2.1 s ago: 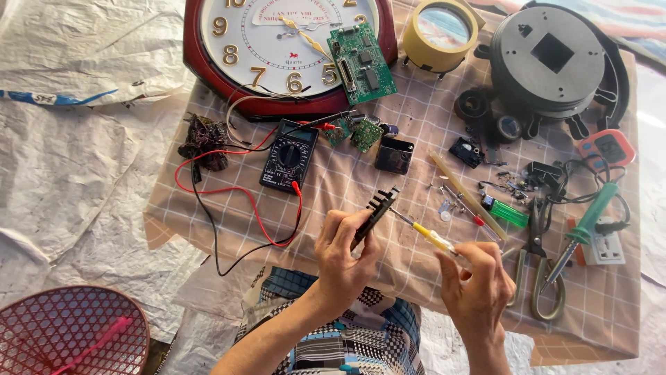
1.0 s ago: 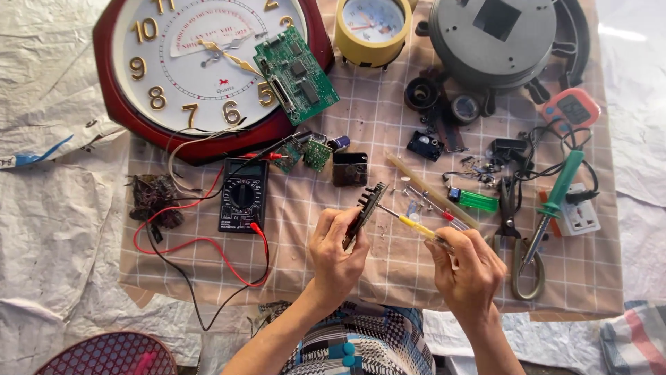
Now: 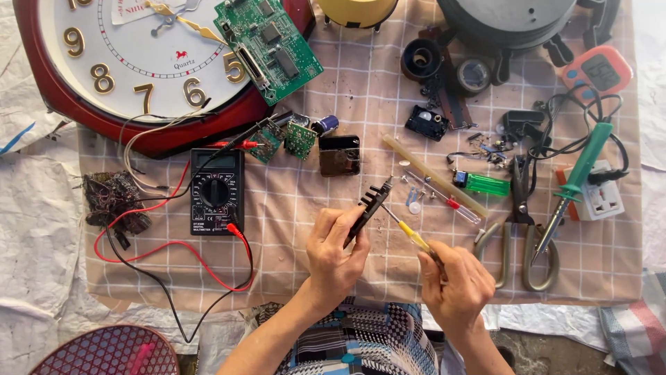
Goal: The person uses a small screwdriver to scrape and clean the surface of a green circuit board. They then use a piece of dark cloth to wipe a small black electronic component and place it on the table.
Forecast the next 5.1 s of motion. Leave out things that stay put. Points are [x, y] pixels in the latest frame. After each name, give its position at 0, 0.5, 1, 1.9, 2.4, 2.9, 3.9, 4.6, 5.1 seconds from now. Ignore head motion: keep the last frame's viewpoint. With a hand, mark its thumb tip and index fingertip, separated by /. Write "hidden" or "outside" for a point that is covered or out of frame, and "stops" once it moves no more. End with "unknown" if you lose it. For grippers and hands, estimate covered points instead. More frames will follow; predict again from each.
narrow green circuit board with black connector: [367, 211] [324, 190] [334, 201] [346, 205] [351, 211] [363, 220] [371, 227] [363, 231] [361, 229]
small yellow-handled screwdriver: [414, 236] [391, 202] [345, 209] stops
small metal screw: hidden hidden hidden [382, 235] [389, 234] [386, 229] [389, 218] [393, 223] [389, 216]
left hand: [361, 221]/[364, 206] [327, 205]/[320, 189] [342, 215]/[333, 194] [342, 221]/[341, 197] [348, 228]/[345, 204] [354, 237]/[356, 214] [361, 243]/[359, 226] [347, 243]/[347, 232] [350, 246]/[350, 231]
right hand: [421, 256]/[428, 248] [414, 224]/[416, 219] [387, 175]/[385, 173] [381, 243]/[387, 231] [387, 240]/[397, 229] [387, 234]/[398, 230] [389, 224]/[402, 221] [394, 228]/[404, 223] [394, 218]/[398, 218]

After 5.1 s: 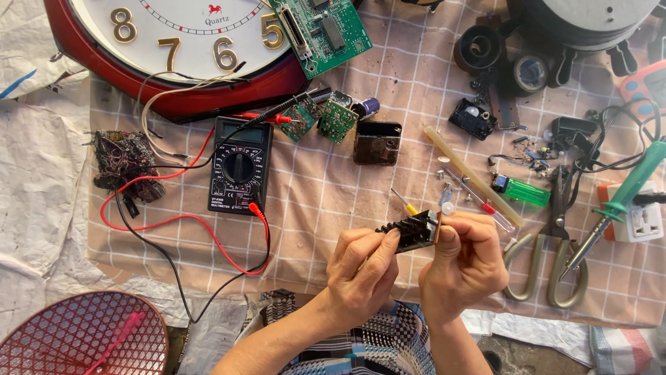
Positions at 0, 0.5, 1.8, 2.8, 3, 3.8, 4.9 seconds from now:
narrow green circuit board with black connector: [408, 232] [413, 232] [404, 225] [407, 252] [409, 256] [419, 249] [386, 229]
small yellow-handled screwdriver: [412, 209] [412, 209] [412, 209] [412, 209] [412, 209] [412, 209] [429, 216]
small metal screw: [438, 222] [438, 222] hidden [430, 238] [436, 241] [444, 234] hidden
left hand: [391, 248]/[396, 233] [397, 248]/[400, 233] [394, 238]/[400, 219] [394, 264]/[402, 245] [398, 266]/[409, 249] [406, 263]/[414, 243] [378, 245]/[382, 226]
right hand: [447, 225]/[446, 224] [455, 223]/[442, 232] [438, 204]/[426, 228] [451, 249]/[428, 238] [442, 243]/[441, 240] [469, 247]/[440, 240] [435, 233]/[442, 221]

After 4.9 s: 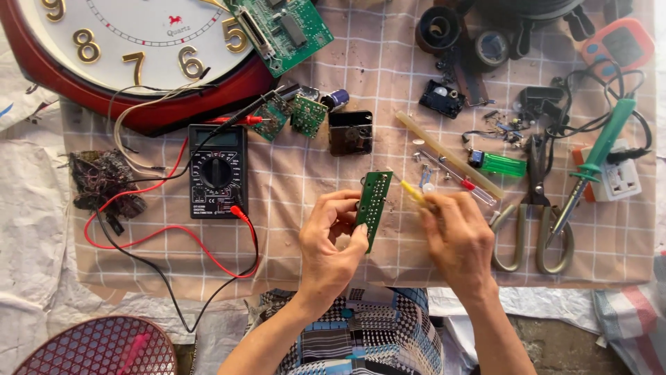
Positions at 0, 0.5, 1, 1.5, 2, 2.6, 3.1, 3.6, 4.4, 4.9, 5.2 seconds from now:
narrow green circuit board with black connector: [371, 208] [359, 204] [362, 207] [368, 204] [365, 201] [365, 199] [368, 198] [371, 196] [363, 195] [369, 201] [372, 207]
small yellow-handled screwdriver: [414, 193] [428, 206] [428, 204] [436, 208] [433, 205] [432, 204] [434, 203] [437, 201] [470, 182] [436, 193] [462, 194]
small metal screw: hidden [381, 175] [385, 179] [391, 184] [386, 183] [386, 182] [390, 181] [393, 180] [373, 178] hidden hidden
left hand: [366, 225]/[367, 206] [349, 226]/[352, 199] [354, 226]/[356, 203] [353, 224]/[361, 202] [350, 220]/[355, 200] [347, 222]/[353, 199] [354, 221]/[360, 199] [355, 220]/[363, 198] [361, 211]/[357, 184] [366, 219]/[363, 195] [353, 215]/[361, 198]
right hand: [422, 209]/[427, 197] [439, 216]/[450, 208] [435, 213]/[448, 209] [445, 217]/[453, 208] [447, 214]/[456, 207] [436, 217]/[468, 213] [441, 213]/[462, 208] [447, 213]/[458, 207] [460, 206]/[449, 222] [391, 233]/[412, 227] [411, 232]/[435, 226]

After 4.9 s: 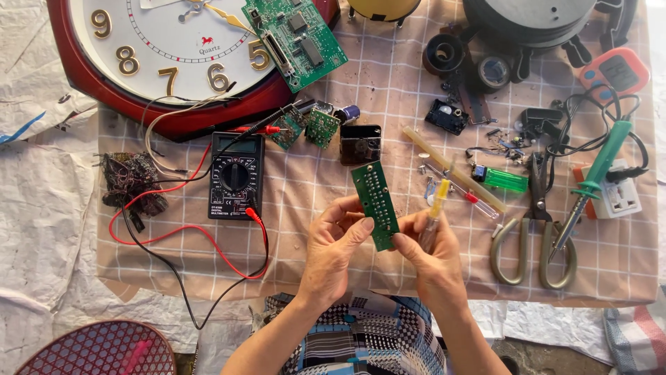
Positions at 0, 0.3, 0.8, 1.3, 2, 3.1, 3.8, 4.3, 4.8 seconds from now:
narrow green circuit board with black connector: [376, 205] [379, 211] [328, 227] [348, 200] [388, 231] [363, 228] [365, 220] [365, 219] [378, 219]
small yellow-handled screwdriver: [439, 200] [463, 201] [401, 219] [398, 202] stops
small metal screw: hidden hidden hidden hidden hidden hidden hidden [425, 202] [397, 220]
left hand: [372, 221]/[370, 199] [360, 216]/[368, 202] [311, 218]/[304, 199] [329, 197]/[316, 175] [357, 222]/[352, 204] [356, 224]/[355, 219] [360, 219]/[353, 217] [362, 215]/[354, 215] [373, 225]/[359, 223]
right hand: [395, 237]/[416, 232] [414, 236]/[437, 232] [393, 238]/[407, 246] [422, 216]/[429, 213] [417, 238]/[415, 237] [416, 168]/[417, 161] [421, 160]/[422, 159] [435, 203]/[432, 196] [396, 226]/[406, 222]

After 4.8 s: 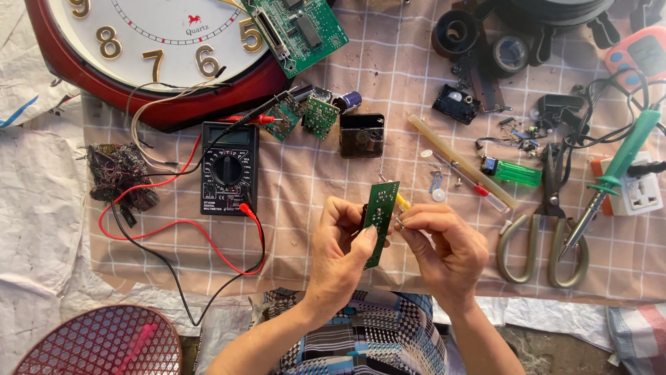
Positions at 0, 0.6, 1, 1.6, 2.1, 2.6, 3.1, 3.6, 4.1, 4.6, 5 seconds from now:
narrow green circuit board with black connector: [379, 221] [381, 229] [383, 230] [383, 237] [377, 222] [370, 216] [346, 199] [381, 213] [378, 216] [372, 223] [372, 225]
small yellow-handled screwdriver: [403, 203] [403, 203] [403, 203] [403, 203] [403, 203] [403, 203] [446, 208] [439, 244] [433, 242] stops
small metal screw: [400, 222] [400, 223] hidden hidden hidden hidden [356, 188] [393, 216] [388, 216] stops
left hand: [374, 227]/[359, 225] [384, 239]/[374, 223] [385, 242]/[379, 228] [384, 242]/[383, 232] [377, 230]/[374, 215] [370, 224]/[367, 207] [342, 199]/[336, 193] [378, 225]/[367, 219] [378, 228]/[367, 222] [370, 234]/[367, 221] [369, 236]/[368, 222]
right hand: [399, 229]/[409, 225] [397, 227]/[408, 223] [406, 221]/[410, 221] [401, 227]/[400, 234] [399, 210]/[400, 212] [398, 211]/[395, 213] [466, 233]/[458, 222] [456, 255]/[462, 246] [450, 252]/[456, 245] [436, 257]/[457, 252] [445, 258]/[460, 255]

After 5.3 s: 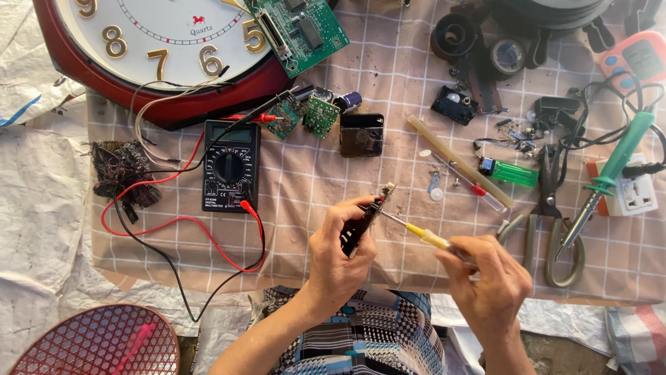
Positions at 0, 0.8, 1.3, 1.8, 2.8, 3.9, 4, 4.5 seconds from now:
narrow green circuit board with black connector: [365, 220] [362, 218] [358, 216] [370, 205] [369, 185] [388, 204] [391, 202] [370, 197]
small yellow-handled screwdriver: [427, 235] [423, 230] [421, 225] [425, 228] [431, 208] hidden hidden [430, 211]
small metal screw: [380, 210] [377, 210] [371, 205] [383, 200] [382, 174] [399, 201] [396, 198] [381, 186]
small metal screw: hidden hidden hidden hidden hidden [396, 226] [396, 223] [378, 209]
left hand: [364, 231]/[364, 214] [364, 228]/[359, 214] [359, 223]/[354, 210] [369, 216]/[365, 202] [360, 179]/[362, 175] [373, 216]/[372, 201] [377, 219]/[374, 203] [359, 202]/[356, 191]
right hand: [432, 253]/[454, 246] [450, 259]/[452, 233] [444, 243]/[454, 233] [433, 248]/[452, 237] [445, 170]/[444, 165] [396, 227]/[400, 221] [397, 226]/[401, 222] [429, 219]/[443, 203]

